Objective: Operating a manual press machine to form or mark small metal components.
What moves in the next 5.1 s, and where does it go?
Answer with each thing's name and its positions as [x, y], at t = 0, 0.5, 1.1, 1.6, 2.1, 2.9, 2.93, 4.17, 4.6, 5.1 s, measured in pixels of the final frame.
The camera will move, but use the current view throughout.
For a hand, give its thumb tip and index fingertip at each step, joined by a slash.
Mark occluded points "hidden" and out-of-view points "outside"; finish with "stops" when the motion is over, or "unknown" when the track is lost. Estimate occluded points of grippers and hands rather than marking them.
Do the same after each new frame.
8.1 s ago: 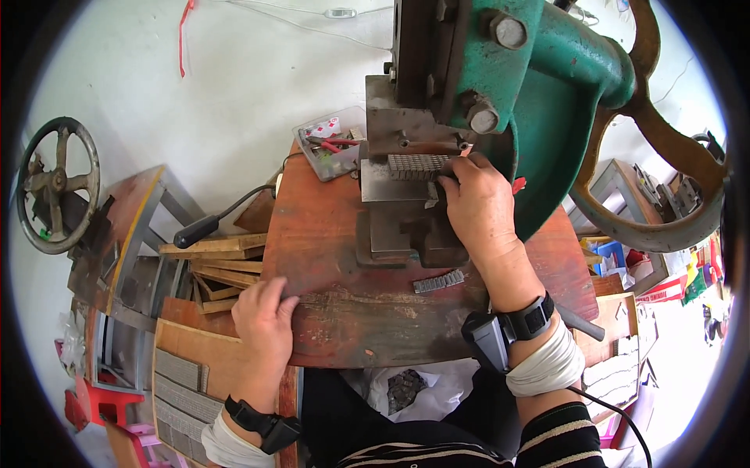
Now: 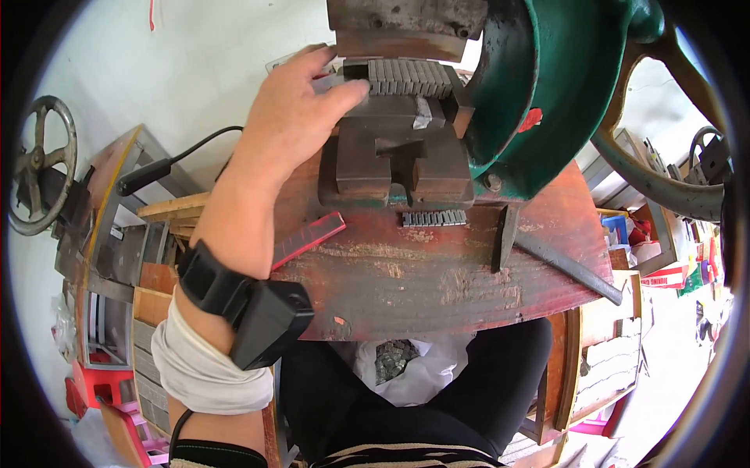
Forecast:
bundle of ridged metal strips: [407, 78] [409, 92] [378, 279] [412, 286] [409, 283] [397, 289] [395, 289] [407, 290] stops
hammer with dark handle: [548, 260] [548, 260] [548, 260] [548, 260] [548, 260] [548, 260] [548, 260] [459, 268] [469, 281] [477, 293]
left hand: [364, 88]/[344, 58] [412, 107]/[378, 74] [383, 311]/[364, 267] [408, 309]/[404, 262] [413, 311]/[404, 260] [405, 314]/[391, 273] [405, 314]/[390, 274] [414, 312]/[396, 272] [413, 311]/[393, 271] [411, 309]/[390, 268]

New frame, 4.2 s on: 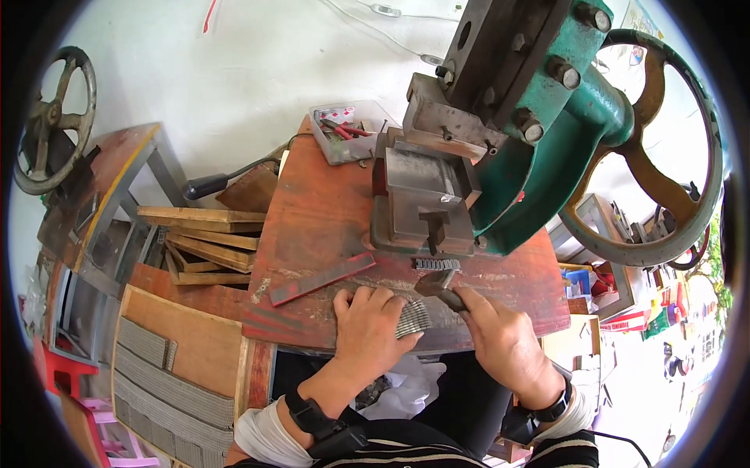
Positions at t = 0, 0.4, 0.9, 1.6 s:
hammer with dark handle: [454, 301] [462, 309] [470, 316] [522, 302]
right hand: [460, 317]/[456, 293] [459, 332]/[458, 306] [474, 332]/[473, 303] [433, 335]/[415, 314]

